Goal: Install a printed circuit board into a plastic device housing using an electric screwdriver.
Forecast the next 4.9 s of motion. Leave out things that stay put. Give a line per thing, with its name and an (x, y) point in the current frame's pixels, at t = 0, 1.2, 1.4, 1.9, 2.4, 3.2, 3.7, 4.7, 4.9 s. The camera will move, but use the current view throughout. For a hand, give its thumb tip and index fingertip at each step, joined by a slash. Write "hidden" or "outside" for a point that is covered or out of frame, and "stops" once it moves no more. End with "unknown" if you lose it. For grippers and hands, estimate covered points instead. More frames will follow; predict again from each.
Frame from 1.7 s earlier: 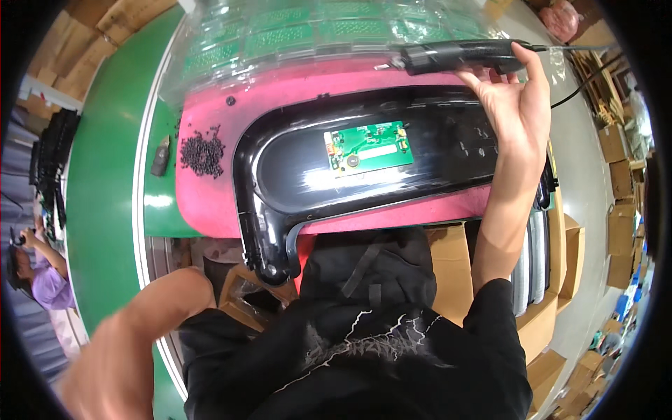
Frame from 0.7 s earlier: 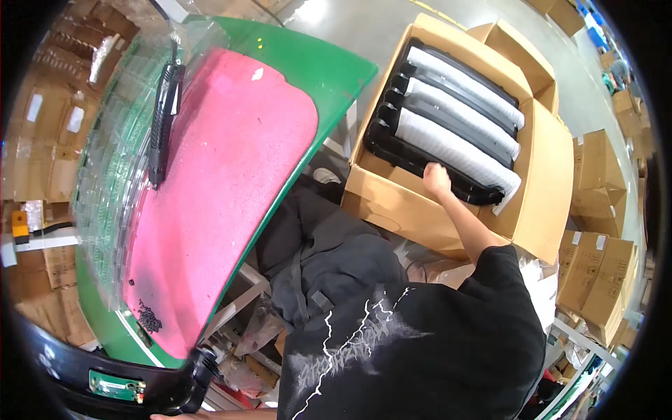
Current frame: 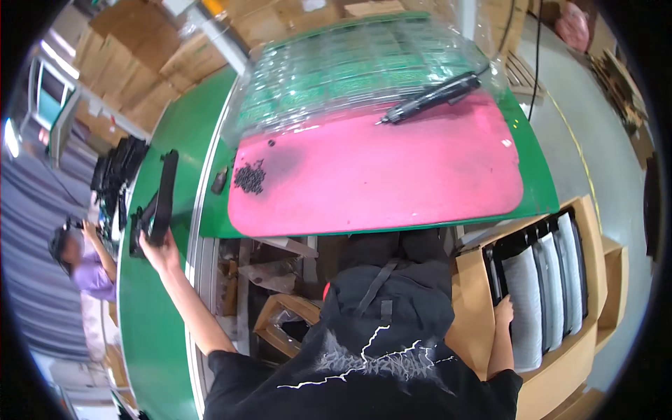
black plastic housing with circuit board: (158, 210) (160, 244) stops
black plastic housing: (496, 281) (443, 208) (432, 217) (439, 224) (398, 198) stops
green printed circuit board: hidden hidden hidden (372, 27) (370, 121) (391, 238) (387, 221) (384, 198) (384, 197)
left hand: (139, 232)/(148, 222) (348, 159)/(350, 146) (342, 163)/(342, 152) (349, 169)/(347, 155) (316, 134)/(304, 91) (340, 218)/(342, 178) (334, 211)/(336, 170) (334, 206)/(337, 171) (332, 203)/(334, 170)
right hand: (496, 308)/(509, 297) (456, 223)/(460, 235) (404, 91)/(401, 85) (368, 33)/(359, 23) (353, 86)/(336, 78) (401, 206)/(398, 185) (396, 215)/(398, 178) (396, 199)/(392, 166) (393, 197)/(389, 166)

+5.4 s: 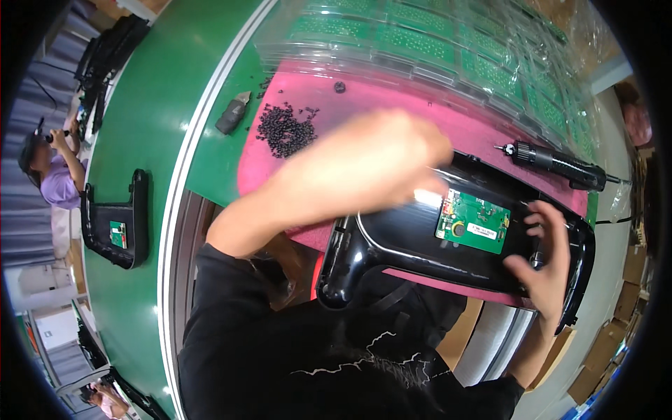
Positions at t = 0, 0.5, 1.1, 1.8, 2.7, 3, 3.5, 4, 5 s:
black electric screwdriver: (556, 165) (561, 154) (578, 188) (573, 212) (568, 182) (585, 164) (581, 170) (575, 161) (506, 127)
few small black screws: hidden hidden (441, 141) (475, 185) (481, 165) (480, 171) (467, 186) (461, 187) (435, 68)
left hand: (424, 182)/(423, 147) (314, 102)/(318, 94) (426, 147)/(435, 132) (461, 188)/(472, 176) (466, 154)/(475, 149) (471, 171)/(475, 160) (461, 191)/(470, 182) (454, 187)/(463, 181) (433, 73)/(438, 76)
right hand: (517, 253)/(541, 204) (601, 160)/(609, 152) (646, 203)/(628, 154) (634, 301)/(646, 242) (638, 244)/(628, 191) (621, 175)/(600, 144) (603, 163)/(584, 144) (595, 156)/(572, 140) (516, 106)/(507, 86)

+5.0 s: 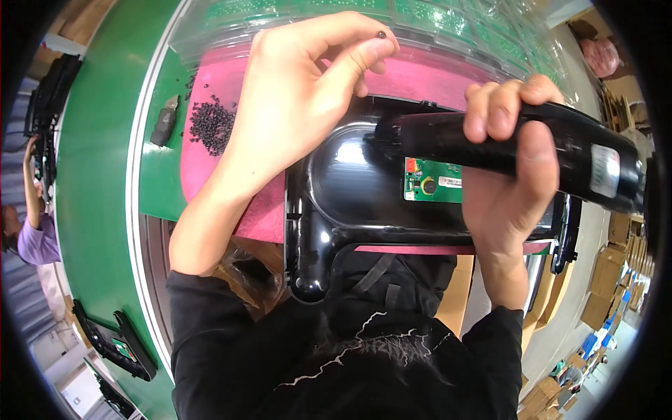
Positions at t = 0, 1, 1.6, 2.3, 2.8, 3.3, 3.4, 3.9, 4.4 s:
black electric screwdriver: (509, 145) (575, 227) (570, 190) (568, 145) (574, 135) (594, 177) (584, 208) (584, 239) (588, 242)
few small black screws: (381, 37) (442, 152) (422, 142) (419, 141) (422, 145) (422, 155) (419, 162) (459, 178) (459, 163)
left hand: (380, 47)/(388, 47) (425, 151)/(437, 145) (415, 139)/(413, 134) (409, 145)/(407, 132) (413, 149)/(409, 137) (414, 161)/(412, 148) (413, 167)/(410, 151) (439, 178)/(451, 167) (439, 157)/(448, 150)

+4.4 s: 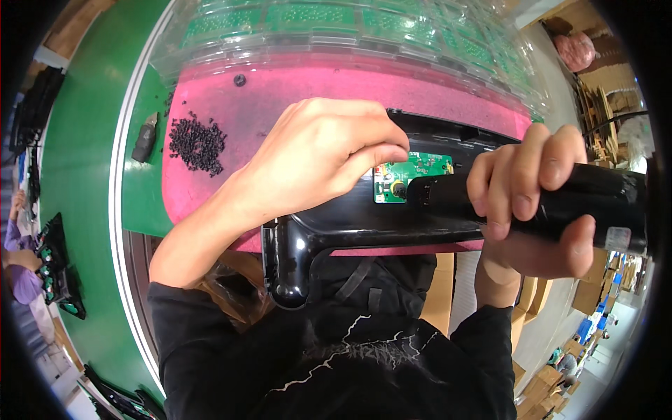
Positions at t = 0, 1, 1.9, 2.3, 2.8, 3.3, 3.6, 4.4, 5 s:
black electric screwdriver: (530, 199) (493, 223) (533, 232) (556, 230) (554, 217) (552, 210) (540, 165) (485, 100) (485, 100)
black plastic housing: (404, 187) (404, 187) (404, 187) (404, 187) (404, 187) (404, 187) (406, 192) (237, 107) (53, 93)
green printed circuit board: (413, 175) (413, 175) (413, 175) (413, 175) (413, 175) (413, 175) (410, 187) (209, 132) hidden
few small black screws: (405, 154) (380, 151) (408, 183) hidden hidden hidden hidden hidden hidden
left hand: (386, 152)/(394, 144) (373, 158)/(364, 150) (392, 184)/(396, 174) (378, 237)/(427, 119) (356, 108)/(356, 90) (358, 111)/(368, 88) (358, 132)/(362, 112) (128, 109)/(119, 93) (45, 177)/(37, 173)
right hand: (588, 238)/(552, 169) (452, 349)/(451, 221) (587, 346)/(605, 261) (606, 288)/(595, 217) (586, 241)/(564, 192) (569, 242)/(548, 182) (588, 152)/(557, 135) (537, 263)/(546, 261) (447, 253)/(438, 259)

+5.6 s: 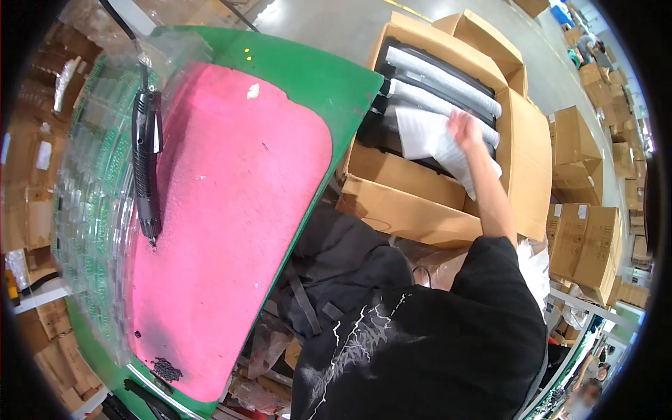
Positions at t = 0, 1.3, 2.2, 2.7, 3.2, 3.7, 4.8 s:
black plastic housing: (420, 152) (454, 141) (272, 252) (238, 256) (260, 246) (261, 239) (255, 238)
green printed circuit board: hidden hidden hidden hidden (68, 165) (53, 180) (242, 288)
left hand: outside (306, 326)/(286, 325) (230, 381)/(197, 336) (171, 313)/(152, 306) (177, 300)/(168, 298) (171, 301)/(164, 301) (212, 351)/(181, 326)
right hand: (463, 113)/(458, 110) (456, 131)/(462, 122) (346, 227)/(301, 235) (138, 284)/(121, 264) (69, 198)/(61, 185) (57, 194)/(49, 190) (254, 318)/(206, 292)

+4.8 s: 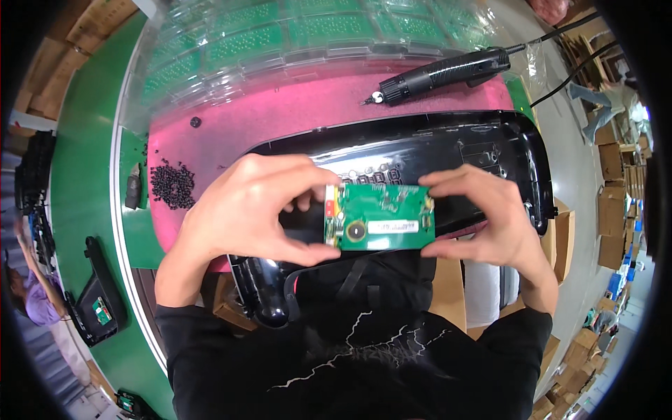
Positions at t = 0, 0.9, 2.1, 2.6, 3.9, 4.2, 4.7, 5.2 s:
black electric screwdriver: (443, 76) (443, 76) (435, 74) (457, 51) (441, 92) (438, 85) (433, 77) (444, 56)
green printed circuit board: (380, 217) (366, 192) (388, 181) stops
few small black screws: hidden hidden hidden (218, 112) (332, 130) (334, 128) (339, 124) (348, 128)
left hand: (321, 242)/(338, 183) (317, 221)/(316, 169) (189, 152)/(185, 146) (215, 114)/(215, 104) (323, 144)/(317, 122) (327, 141)/(325, 118) (335, 134)/(336, 114) (346, 136)/(340, 121)
right hand: (431, 254)/(439, 193) (411, 207)/(414, 161) (471, 49)/(479, 34) (515, 15)/outside (623, 126)/(577, 73) (609, 112)/(562, 62) (600, 115)/(555, 62) (559, 50)/(491, 29)

